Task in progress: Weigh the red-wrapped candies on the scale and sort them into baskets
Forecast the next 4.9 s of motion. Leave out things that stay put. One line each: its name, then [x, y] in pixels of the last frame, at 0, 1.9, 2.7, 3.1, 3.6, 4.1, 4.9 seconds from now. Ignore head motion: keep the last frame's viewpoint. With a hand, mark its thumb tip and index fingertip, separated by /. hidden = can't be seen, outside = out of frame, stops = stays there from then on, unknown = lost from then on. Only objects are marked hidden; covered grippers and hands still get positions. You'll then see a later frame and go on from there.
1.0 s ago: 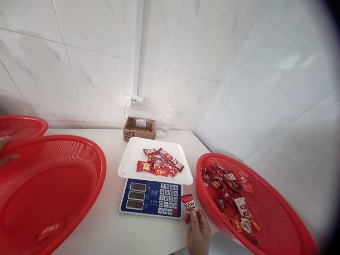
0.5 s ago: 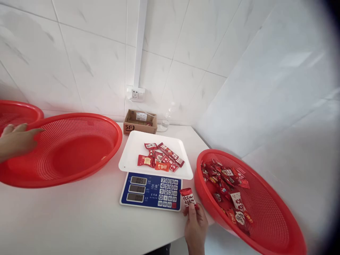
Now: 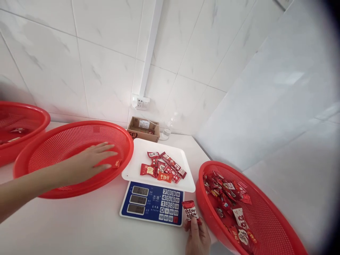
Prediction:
orange-red candy with yellow characters: [165, 177] [165, 177] [165, 177] [165, 177] [165, 177] [165, 177] [147, 159]
red candy with pale gold label: [149, 171] [149, 171] [148, 171] [125, 166] [92, 160] stops
dark red candy with white oval label: [161, 167] [161, 167] [161, 167] [161, 167] [161, 167] [161, 167] [150, 154]
small red candy: [155, 163] [155, 163] [155, 163] [155, 163] [154, 159] [142, 161] [84, 173]
left hand: [108, 161]/[116, 155] [95, 172]/[107, 161] [147, 173]/[148, 172] [114, 151]/[117, 150] [161, 177]/[166, 168] [121, 149]/[128, 147] [152, 162]/[153, 163]

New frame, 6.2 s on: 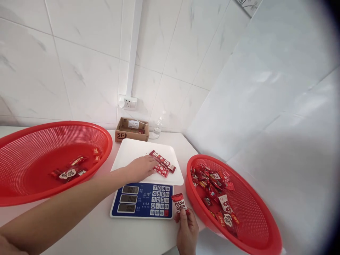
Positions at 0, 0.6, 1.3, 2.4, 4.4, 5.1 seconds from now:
red and white candy with black lettering: [180, 204] [180, 205] [180, 206] [180, 202] [144, 156] [144, 156]
long dark red candy bar: [163, 161] [163, 161] [165, 163] [85, 155] [82, 160] [82, 160]
red candy with white floral pattern: [161, 169] [112, 149] [85, 160] hidden hidden hidden
left hand: [156, 173]/[159, 167] [110, 152]/[114, 148] [164, 168]/[166, 161] [94, 150]/[98, 142] unknown
right hand: [183, 208]/[178, 215] [183, 209]/[179, 214] [185, 209]/[178, 214] [183, 208]/[178, 211] [211, 200]/[204, 187] [196, 178]/[200, 169]

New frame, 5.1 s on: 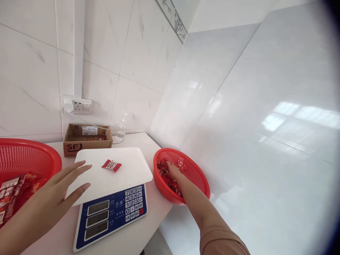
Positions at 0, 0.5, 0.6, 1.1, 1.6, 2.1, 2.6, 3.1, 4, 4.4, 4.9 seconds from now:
handful of red-wrapped candies: [168, 170] [171, 169] [176, 168] [180, 159] [108, 177] [101, 177] [104, 177] [98, 179] [48, 172] [64, 177] [92, 187]
dark red candy with white picture: hidden hidden hidden [186, 152] [122, 168] [113, 169] [118, 166] [128, 163] [138, 174] [133, 172] [131, 173]
light red square candy packet: hidden hidden hidden hidden hidden hidden hidden [105, 172] [120, 172] stops
small red candy with yellow lettering: hidden hidden hidden hidden [113, 186] [99, 184] [101, 188] [101, 188] [59, 173] [76, 180] [104, 193]
red candy with white rectangular label: hidden hidden hidden hidden hidden hidden hidden hidden [62, 156] [77, 161] [81, 162]
small beige peanut-shaped candy: hidden hidden hidden hidden hidden hidden hidden hidden hidden [69, 168] [101, 178]
small orange-red candy: hidden hidden hidden hidden hidden hidden [85, 185] [84, 185] [28, 175] [47, 179] [83, 190]
left hand: [84, 181]/[89, 166] [85, 181]/[89, 166] [85, 181]/[90, 167] [94, 184]/[97, 169] [105, 184]/[103, 164] [104, 183]/[103, 169] [103, 184]/[101, 172] [101, 186]/[100, 167] [56, 171]/[51, 154] [77, 179]/[72, 161] [102, 190]/[101, 177]
right hand: [163, 171]/[165, 162] [174, 169]/[171, 164] [176, 168]/[175, 162] [180, 157]/[184, 154] [112, 179]/[113, 171] [97, 177]/[102, 170] [108, 168]/[107, 169] [120, 163]/[119, 168] [135, 177]/[144, 164] [133, 178]/[133, 171] [106, 203]/[105, 190]

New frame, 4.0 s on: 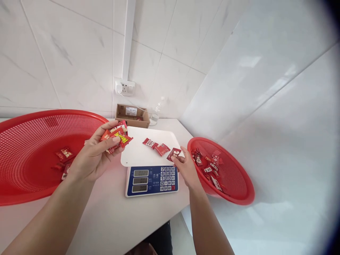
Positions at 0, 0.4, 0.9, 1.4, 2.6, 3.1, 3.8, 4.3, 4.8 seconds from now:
handful of red-wrapped candies: [117, 136] [126, 142] [143, 155] [131, 143] [127, 154] [130, 156] hidden hidden hidden
small red candy with yellow lettering: [123, 138] [134, 146] [151, 162] [157, 152] [157, 156] stops
red candy with white rectangular label: [123, 126] [132, 132] [135, 134] [137, 135] [156, 148] stops
small beige peanut-shaped candy: hidden [126, 136] [147, 150] [135, 141] [145, 227] [149, 199] [156, 161] stops
small orange-red candy: [107, 135] [117, 141] [137, 155] [125, 144] [125, 152] [128, 154] [159, 160] [175, 162] [163, 159]
shiny red candy with gold edges: hidden hidden hidden [133, 150] [133, 158] [136, 160] [134, 153] [133, 147] [133, 148]
left hand: [122, 136]/[117, 122] [136, 146]/[130, 131] [151, 159]/[149, 149] [137, 145]/[135, 137] [136, 153]/[141, 147] [139, 156]/[144, 150] [147, 218]/[178, 195] [139, 149]/[139, 145] [137, 148]/[136, 141]
right hand: [172, 156]/[179, 147] [173, 157]/[171, 151] [152, 170]/[151, 160] [160, 160]/[157, 150] [142, 227]/[140, 212] [149, 192]/[143, 191] [153, 203]/[150, 208] [177, 166]/[173, 161] [167, 157]/[166, 149]

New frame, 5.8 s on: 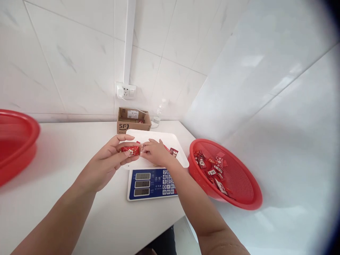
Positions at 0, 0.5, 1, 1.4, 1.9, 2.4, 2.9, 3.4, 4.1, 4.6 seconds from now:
red and white candy with black lettering: [143, 148] [145, 152] [145, 152] [145, 152] [145, 152] [145, 152] [145, 152] [145, 152] [153, 147] [154, 148]
red candy with white rectangular label: [156, 150] [159, 152] [160, 153] [160, 153] [160, 153] [160, 153] [161, 153] [150, 157] [155, 154] [155, 154]
shiny red candy with gold edges: [131, 150] [130, 149] [119, 147] [124, 168] [156, 198] [218, 163] hidden hidden hidden hidden
left hand: [133, 147]/[134, 140] [131, 146]/[133, 138] [120, 143]/[117, 139] [128, 153]/[131, 155] [162, 203]/[162, 165] [137, 158]/[135, 137] [138, 160]/[137, 139] [137, 160]/[138, 139] [136, 161]/[136, 139] [108, 141]/[112, 125]
right hand: [140, 153]/[143, 158] [172, 160]/[169, 158] [191, 175]/[188, 172] [181, 181]/[177, 177] [147, 209]/[148, 196] [214, 165]/[221, 162] [172, 157]/[165, 151] [146, 163]/[147, 161] [157, 144]/[155, 142] [199, 166]/[197, 161]

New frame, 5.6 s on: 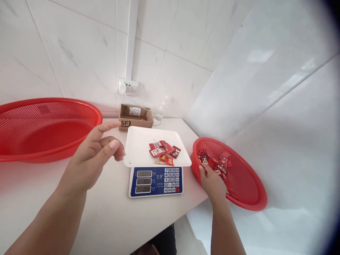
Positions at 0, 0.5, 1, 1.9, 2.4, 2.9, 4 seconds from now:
large red plastic basket: [47, 130] [42, 129] [49, 136] [63, 147] stops
light red square candy packet: [167, 147] [167, 147] [167, 147] [167, 147] [167, 147] [167, 147] [146, 136]
red candy with white rectangular label: [157, 152] [157, 152] [157, 152] [157, 146] [157, 142] hidden hidden
left hand: [116, 140]/[120, 124] [91, 138]/[82, 130] unknown

